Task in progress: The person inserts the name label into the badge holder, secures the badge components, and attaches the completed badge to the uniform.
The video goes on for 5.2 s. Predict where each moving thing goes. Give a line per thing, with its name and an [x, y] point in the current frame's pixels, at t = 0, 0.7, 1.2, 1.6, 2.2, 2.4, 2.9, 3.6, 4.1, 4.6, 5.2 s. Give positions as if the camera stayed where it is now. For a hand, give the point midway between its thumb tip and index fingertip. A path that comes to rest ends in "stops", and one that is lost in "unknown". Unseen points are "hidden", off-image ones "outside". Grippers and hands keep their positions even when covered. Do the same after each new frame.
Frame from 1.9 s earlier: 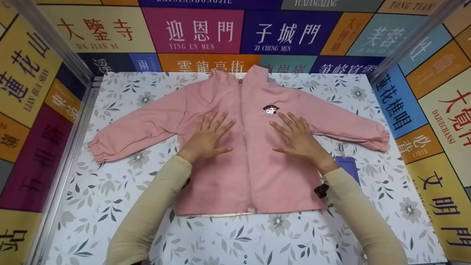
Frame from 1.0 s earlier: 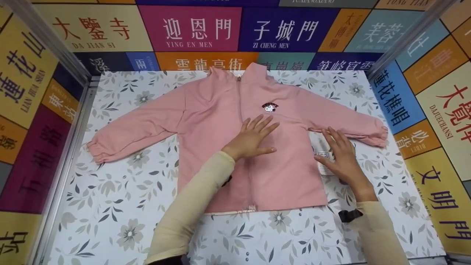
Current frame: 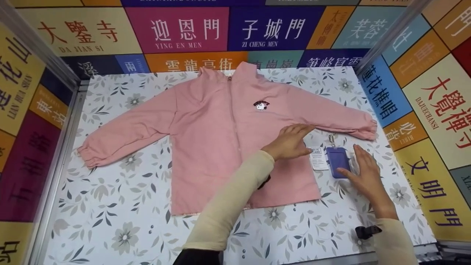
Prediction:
blue badge holder frame with clear window: [338, 162] [338, 162] [340, 161] [341, 162] [341, 162] [341, 162] [343, 162] [311, 141] [272, 137] [249, 138] [234, 139]
metal badge clip with clear strap: [331, 139] [331, 139] [332, 138] [331, 139] [331, 139] [332, 139] [333, 139] [302, 117] [261, 112] [238, 112] [230, 110]
left hand: [318, 135] [323, 146] [323, 146] unknown
right hand: [351, 153] [348, 168] [348, 168] [348, 168] [361, 165] [360, 164] [362, 165] [329, 145] [291, 140] [267, 140] [249, 147]

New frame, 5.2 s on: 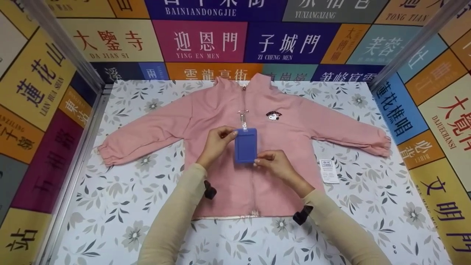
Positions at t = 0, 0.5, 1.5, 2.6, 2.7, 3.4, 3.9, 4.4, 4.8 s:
metal badge clip with clear strap: [244, 119] [240, 119] [241, 118] [256, 124] [256, 124] [257, 123] [257, 121] [254, 126] [254, 126]
left hand: [243, 129] [240, 130] [241, 130] [247, 133] [248, 133] [248, 134] [247, 130] [250, 125] [251, 125]
right hand: [259, 156] [257, 157] [259, 150] [259, 123] [259, 122] [258, 122] [258, 121] [256, 122] [254, 125]

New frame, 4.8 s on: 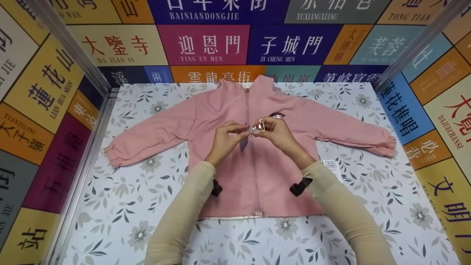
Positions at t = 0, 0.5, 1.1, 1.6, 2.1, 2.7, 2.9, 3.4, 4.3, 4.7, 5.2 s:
left hand: [254, 126] [256, 127] [256, 128] [254, 127] [255, 126] [253, 126] [252, 126] [249, 123] [244, 134] [248, 146] [250, 145]

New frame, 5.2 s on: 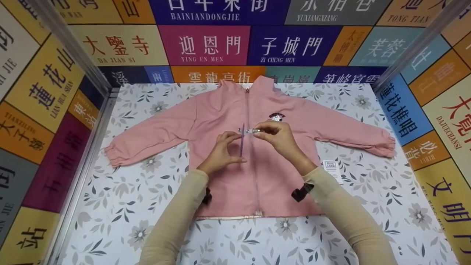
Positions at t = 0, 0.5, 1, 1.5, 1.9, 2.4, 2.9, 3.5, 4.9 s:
metal badge clip with clear strap: [255, 131] [257, 131] [266, 132] [267, 134] [268, 135] [273, 137] [274, 138] [273, 140] hidden
left hand: [250, 145] [245, 147] [235, 142] [233, 140] [234, 139] [231, 137] [229, 142] [231, 146] [234, 146]
right hand: [259, 128] [263, 128] [271, 129] [272, 131] [271, 132] [275, 134] [278, 135] [279, 137] [258, 135]

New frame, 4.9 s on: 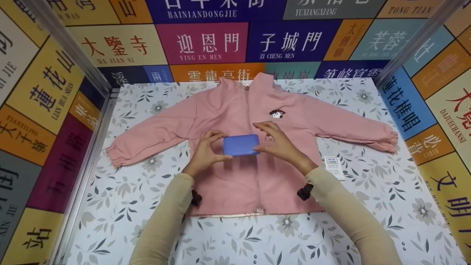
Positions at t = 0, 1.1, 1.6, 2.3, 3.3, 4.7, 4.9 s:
blue badge holder back cover: [241, 145] [245, 147] [245, 149] [245, 150] [248, 148] stops
right hand: [258, 133] [258, 145] [260, 147] [260, 149] [262, 146] [266, 145] [266, 145]

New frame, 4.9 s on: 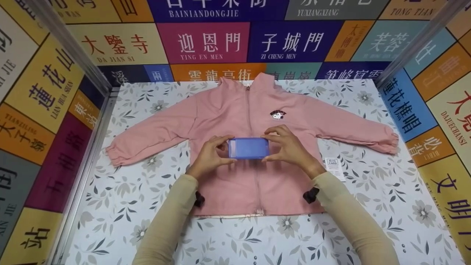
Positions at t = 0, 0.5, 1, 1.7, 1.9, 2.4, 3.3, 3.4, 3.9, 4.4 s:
blue badge holder back cover: [252, 148] [253, 148] [255, 147] [267, 146] [272, 147] [277, 155] [275, 159] stops
left hand: [240, 145] [239, 145] [237, 144] [232, 144] stops
right hand: [267, 146] [268, 146] [271, 145] [282, 143] [287, 144] [291, 152] [288, 156] [288, 155] [288, 155] [292, 149]

